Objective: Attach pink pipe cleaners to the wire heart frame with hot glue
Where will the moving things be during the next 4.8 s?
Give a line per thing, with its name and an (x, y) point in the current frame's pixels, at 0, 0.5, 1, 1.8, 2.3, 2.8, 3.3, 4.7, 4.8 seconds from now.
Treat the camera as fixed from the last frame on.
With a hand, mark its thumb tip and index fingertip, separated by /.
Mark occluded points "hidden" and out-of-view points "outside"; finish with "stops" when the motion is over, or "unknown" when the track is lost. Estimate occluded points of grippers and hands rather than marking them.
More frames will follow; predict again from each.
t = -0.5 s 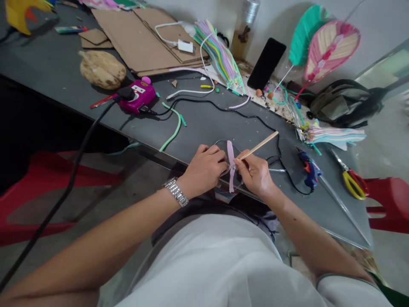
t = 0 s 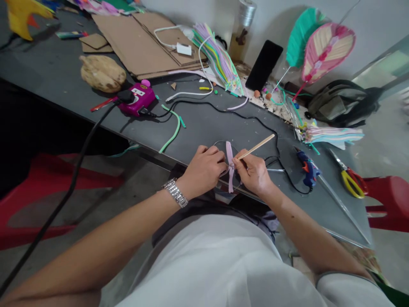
thin wooden stick: (254, 148) (256, 150) (282, 118) (254, 130) stops
wire heart frame with pink pipe cleaners: (231, 168) (231, 168) (232, 168) (231, 169) (237, 168) (290, 135) (277, 171) (257, 169) (256, 169)
left hand: (224, 169)/(225, 170) (224, 169)/(225, 171) (220, 170)/(226, 172) (157, 145)/(156, 140) (190, 176)/(185, 174) (282, 149)/(274, 143) (281, 178)/(268, 176) (261, 170)/(256, 172) (262, 169)/(257, 169)
right hand: (234, 160)/(235, 168) (235, 161)/(236, 169) (266, 130)/(264, 136) (244, 182)/(237, 180) (247, 183)/(239, 183) (326, 157)/(312, 165) (294, 186)/(294, 184) (278, 176)/(266, 175) (278, 176)/(265, 175)

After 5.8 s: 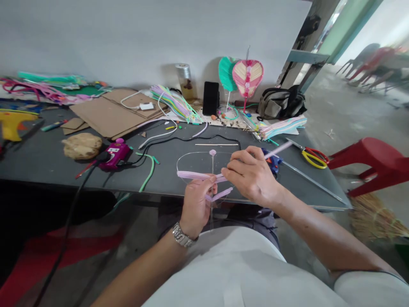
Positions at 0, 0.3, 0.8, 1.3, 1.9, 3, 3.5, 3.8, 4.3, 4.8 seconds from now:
wire heart frame with pink pipe cleaners: (213, 177) (210, 178) (208, 178) (210, 178) (211, 178) (219, 177) (221, 177) (223, 176) (223, 180) (224, 182)
left hand: (217, 175)/(216, 182) (215, 176)/(213, 183) (212, 176)/(211, 183) (213, 176)/(211, 185) (215, 177)/(213, 182) (228, 178)/(233, 182) (240, 181)/(244, 186) (238, 176)/(243, 177) (224, 180)/(222, 177) (224, 181)/(223, 181)
right hand: (226, 175)/(224, 178) (223, 176)/(226, 181) (243, 170)/(236, 172) (244, 174)/(241, 175) (240, 177)/(239, 178) (244, 176)/(244, 178) (247, 178)/(247, 179) (248, 176)/(249, 178) (249, 175)/(250, 177) (250, 179)/(250, 181)

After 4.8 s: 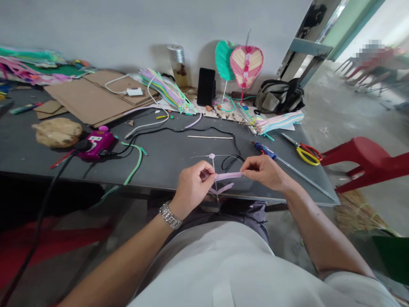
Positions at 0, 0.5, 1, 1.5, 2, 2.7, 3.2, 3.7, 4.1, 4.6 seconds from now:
wire heart frame with pink pipe cleaners: (215, 177) (216, 176) (217, 176) (218, 178) (225, 182) (199, 152) (210, 149) (218, 171) (219, 175) (218, 177)
left hand: (215, 175)/(214, 176) (214, 175)/(215, 176) (221, 175)/(226, 175) (227, 175)/(227, 179) (237, 178)/(233, 184) (232, 166)/(226, 156) (213, 160)/(220, 151) (216, 158)/(215, 158) stops
right hand: (242, 174)/(242, 176) (243, 174)/(243, 176) (240, 173)/(242, 175) (237, 173)/(238, 175) (240, 175)/(240, 175) (231, 153)/(235, 157) (219, 156)/(218, 156) (215, 152)/(217, 156) (223, 156)/(220, 163) (220, 161)/(216, 167)

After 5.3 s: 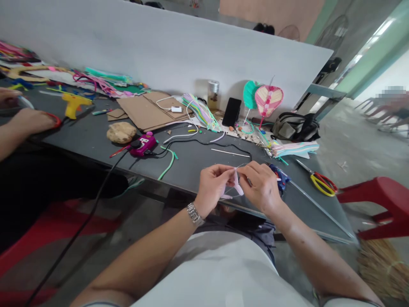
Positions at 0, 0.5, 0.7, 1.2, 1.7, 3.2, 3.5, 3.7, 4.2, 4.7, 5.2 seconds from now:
wire heart frame with pink pipe cleaners: (237, 186) (235, 186) (235, 187) (234, 186) (229, 183) (223, 186) (224, 185) (222, 180) (220, 177) (219, 175) (218, 174)
blue hot glue gun: (281, 177) (281, 177) (281, 177) (281, 177) (281, 177) (253, 173) (263, 171) (265, 164) (229, 174) (227, 171) (228, 170)
left hand: (240, 169)/(236, 173) (237, 169)/(233, 171) (236, 170)/(233, 172) (231, 169)/(228, 173) (221, 165)/(219, 168) (215, 166)/(217, 167) (221, 172)/(224, 169) (216, 165)/(218, 167) (209, 159)/(209, 162) (207, 156)/(207, 160) (206, 155)/(207, 160)
right hand: (241, 172)/(238, 176) (237, 174)/(234, 177) (235, 176)/(234, 178) (236, 174)/(233, 175) (267, 171)/(266, 171) (247, 177)/(248, 176) (250, 174)/(252, 176) (250, 170)/(250, 173) (226, 178)/(229, 181) (223, 175)/(222, 175) (222, 174)/(222, 175)

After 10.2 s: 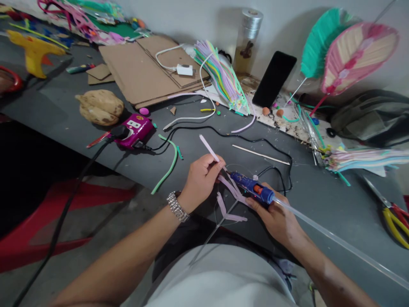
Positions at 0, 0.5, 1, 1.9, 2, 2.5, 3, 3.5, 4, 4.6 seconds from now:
blue hot glue gun: (254, 189) (252, 189) (320, 178) (334, 191) stops
left hand: (223, 162)/(224, 167) (223, 163)/(224, 167) (224, 162)/(224, 167) (226, 161)/(224, 164) (222, 163)/(221, 166) (219, 173)/(218, 174) (218, 174)/(218, 176) (216, 172)/(216, 175) (220, 177)/(219, 179) (215, 181)/(213, 170)
right hand: (247, 198)/(249, 196) (246, 197)/(249, 199) (306, 186)/(302, 187) (240, 197)/(236, 198) (230, 189)/(229, 189) (229, 168)/(228, 171) (229, 169)/(231, 175) stops

